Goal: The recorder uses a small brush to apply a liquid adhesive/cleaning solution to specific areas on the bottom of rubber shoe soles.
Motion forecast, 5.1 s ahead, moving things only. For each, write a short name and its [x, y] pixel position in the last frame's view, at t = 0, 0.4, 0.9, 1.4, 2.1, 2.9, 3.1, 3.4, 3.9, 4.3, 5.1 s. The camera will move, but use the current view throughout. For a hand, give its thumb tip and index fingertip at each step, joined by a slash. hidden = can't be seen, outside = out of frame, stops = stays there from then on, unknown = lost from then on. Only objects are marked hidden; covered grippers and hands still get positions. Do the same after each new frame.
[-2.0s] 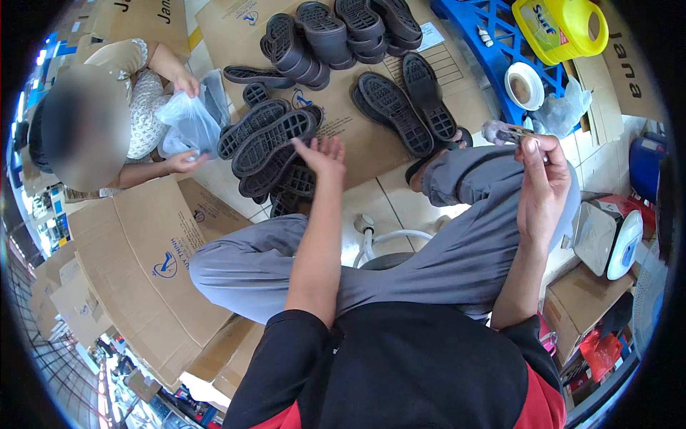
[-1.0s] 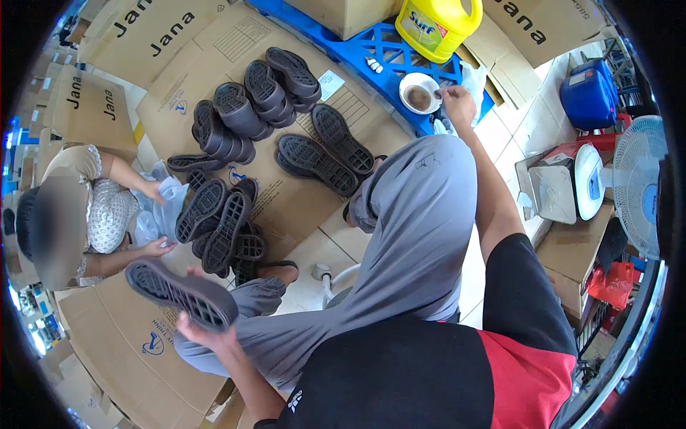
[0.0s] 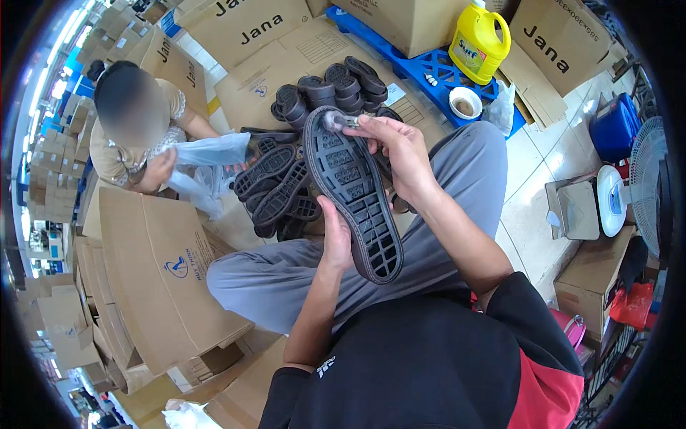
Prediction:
small metal-handled swab brush: [344, 122] [328, 176] [361, 249] [333, 111] [363, 243] [351, 242] [367, 242] [350, 170] [425, 107] [440, 101] [446, 106]
dark rubber shoe sole: [353, 194] [341, 196] [299, 186] [344, 194] [300, 180] [313, 185] [322, 184] [339, 187] [348, 180] [397, 138] [402, 131]
left hand: [314, 197]/[375, 185] [299, 194]/[347, 178] [254, 191]/[314, 161] [301, 189]/[366, 181] [260, 186]/[314, 156] [274, 183]/[326, 161] [284, 178]/[336, 161] [297, 176]/[343, 165] [326, 172]/[348, 172] [382, 136]/[397, 141] [298, 152]/[315, 159]
right hand: [363, 118]/[358, 129] [342, 175]/[343, 175] [373, 250]/[378, 246] [358, 131]/[353, 118] [383, 252]/[381, 247] [374, 250]/[369, 245] [379, 245]/[378, 241] [362, 180]/[361, 173] [432, 118]/[433, 113] [454, 105]/[454, 103] [459, 107]/[458, 105]

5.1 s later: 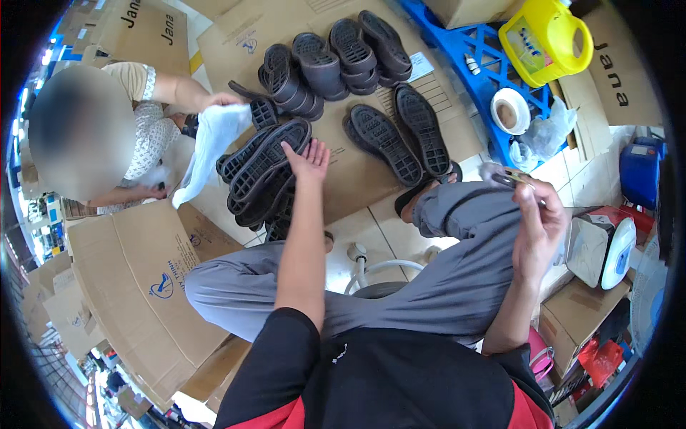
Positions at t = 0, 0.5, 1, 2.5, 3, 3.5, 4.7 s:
small metal-handled swab brush: [504, 176] [561, 133] [518, 116] [326, 285] [356, 348] [320, 245] [314, 307]
dark rubber shoe sole: [269, 161] [307, 224] [297, 334] [342, 378] [295, 391] [321, 417] [301, 399]
left hand: [287, 141]/[310, 145] [278, 263]/[278, 247] [206, 323]/[213, 289] [285, 288]/[358, 256] [230, 281]/[306, 238] [262, 295]/[348, 267] [252, 265]/[307, 244]
right hand: [522, 189]/[522, 181] [564, 137]/[563, 136] [519, 118]/[520, 117] [357, 290]/[347, 280] [371, 351]/[374, 346] [358, 261]/[355, 264] [332, 308]/[329, 309]

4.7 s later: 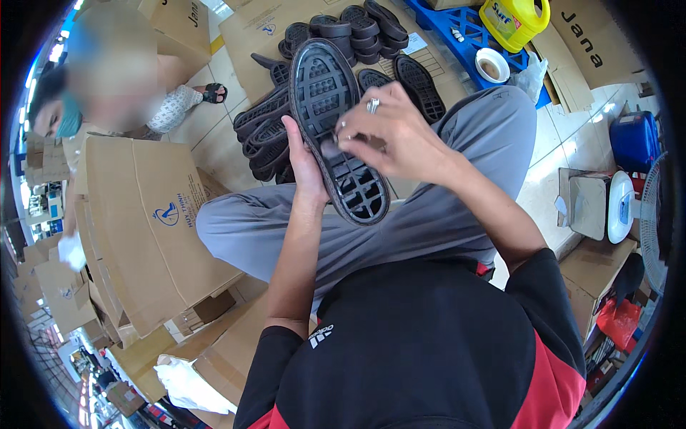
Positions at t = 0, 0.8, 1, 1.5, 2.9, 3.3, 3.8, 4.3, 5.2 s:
small metal-handled swab brush: [339, 145] [358, 126] [360, 130] [448, 68] [438, 82] [439, 78] [360, 88] [352, 63] [373, 93]
dark rubber shoe sole: [338, 131] [358, 116] [352, 103] [363, 112] [378, 127] stops
dark rubber shoe sole: [268, 136] [268, 136] [268, 136] [268, 136] [292, 118] [290, 141] [345, 149] [365, 142] [352, 142]
left hand: [283, 119]/[334, 98] [307, 111]/[361, 105] [298, 112]/[352, 102] [334, 125]/[352, 131] [292, 120]/[304, 128] [269, 152]/[281, 146] [286, 163]/[357, 132] [317, 154]/[369, 130] [290, 136]/[367, 128]
right hand: [355, 148]/[354, 143] [376, 131]/[376, 125] [382, 149]/[382, 143] [461, 80]/[464, 75] [450, 87]/[453, 84] [449, 84]/[453, 84] [389, 87]/[379, 92] [376, 64]/[367, 73] [399, 113]/[402, 105]

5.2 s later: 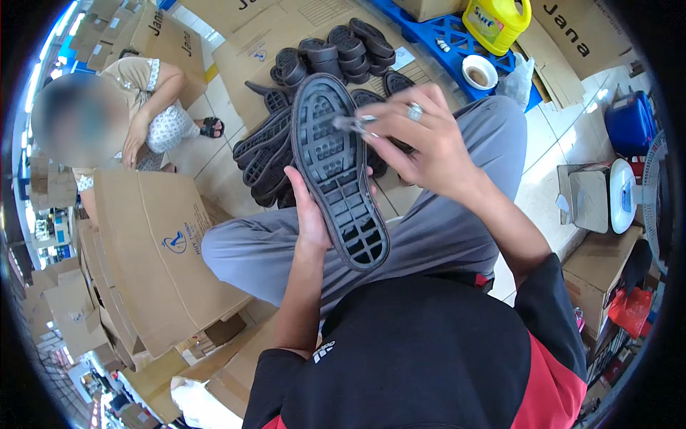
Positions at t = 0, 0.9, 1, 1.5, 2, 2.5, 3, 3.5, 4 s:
small metal-handled swab brush: [353, 124] [372, 201] [377, 219] [337, 188] [375, 225] [376, 187] [519, 59] [483, 78] [499, 75]
dark rubber shoe sole: [339, 172] [326, 159] [318, 159] [337, 172] [335, 166] [339, 153] [353, 139] [346, 132] [346, 132]
dark rubber shoe sole: [262, 134] [262, 134] [262, 134] [262, 134] [262, 134] [262, 134] [262, 134] [262, 134] [258, 152]
left hand: [282, 169]/[355, 155] [273, 165]/[336, 142] [264, 167]/[327, 140] [280, 166]/[336, 144] [287, 155]/[346, 142] [301, 144]/[347, 139] [336, 141]/[344, 156] [272, 116]/[291, 127] [263, 161]/[266, 163]
right hand: [380, 141]/[381, 134] [395, 217]/[394, 211] [399, 234]/[398, 228] [357, 194]/[356, 187] [388, 223]/[387, 218] [397, 200]/[394, 193] [524, 72]/[526, 69] [482, 78]/[485, 77] [504, 73]/[504, 75]

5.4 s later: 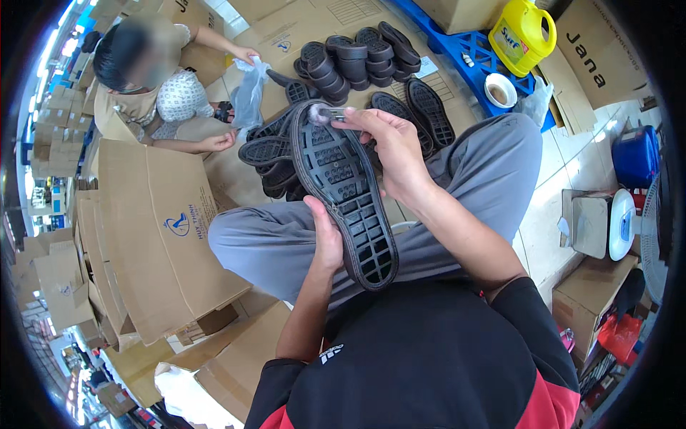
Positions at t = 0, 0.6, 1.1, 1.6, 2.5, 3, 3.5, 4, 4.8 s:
small metal-handled swab brush: [330, 115] [330, 200] [341, 134] [346, 153] [332, 170] [365, 179] [439, 89] [464, 67] [517, 59]
dark rubber shoe sole: [344, 194] [311, 173] [321, 178] [320, 177] [327, 170] [338, 163] [353, 152] [378, 135] [384, 128]
dark rubber shoe sole: [267, 150] [267, 150] [267, 150] [267, 150] [267, 150] [267, 150] [267, 150] [267, 150] [307, 111]
left hand: [303, 197]/[361, 178] [261, 174]/[316, 151] [270, 176]/[340, 159] [274, 174]/[341, 156] [281, 161]/[329, 140] [292, 152]/[351, 140] [325, 144]/[352, 143] [364, 139]/[377, 140] [298, 160]/[308, 154]
right hand: [348, 110]/[343, 120] [347, 202]/[353, 198] [367, 153]/[368, 146] [372, 173]/[369, 164] [361, 192]/[356, 181] [377, 180]/[376, 174] [452, 106]/[452, 97] [475, 73]/[475, 69] [527, 69]/[526, 70]

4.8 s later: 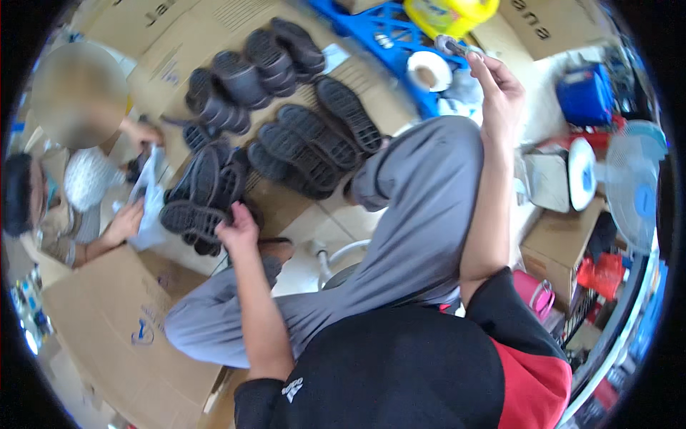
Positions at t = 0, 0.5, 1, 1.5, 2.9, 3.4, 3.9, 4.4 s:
small metal-handled swab brush: [456, 48] [434, 76] [459, 72] [307, 182] [215, 239] [302, 290] [297, 319] [313, 302]
dark rubber shoe sole: [196, 221] [184, 252] [293, 292] [305, 288] [283, 307] [246, 279] [252, 273] [245, 251]
left hand: [220, 216]/[228, 206] [221, 319]/[208, 286] [258, 328]/[322, 257] [240, 273]/[331, 230] [218, 283]/[306, 245] [187, 278]/[255, 227] [189, 274]/[251, 215] [190, 245]/[255, 199]
right hand: [472, 62]/[469, 60] [436, 78]/[436, 77] [467, 72]/[463, 72] [363, 176]/[348, 172] [265, 245]/[256, 249] [342, 298]/[335, 297] [311, 309]/[309, 309] [340, 301]/[338, 301]

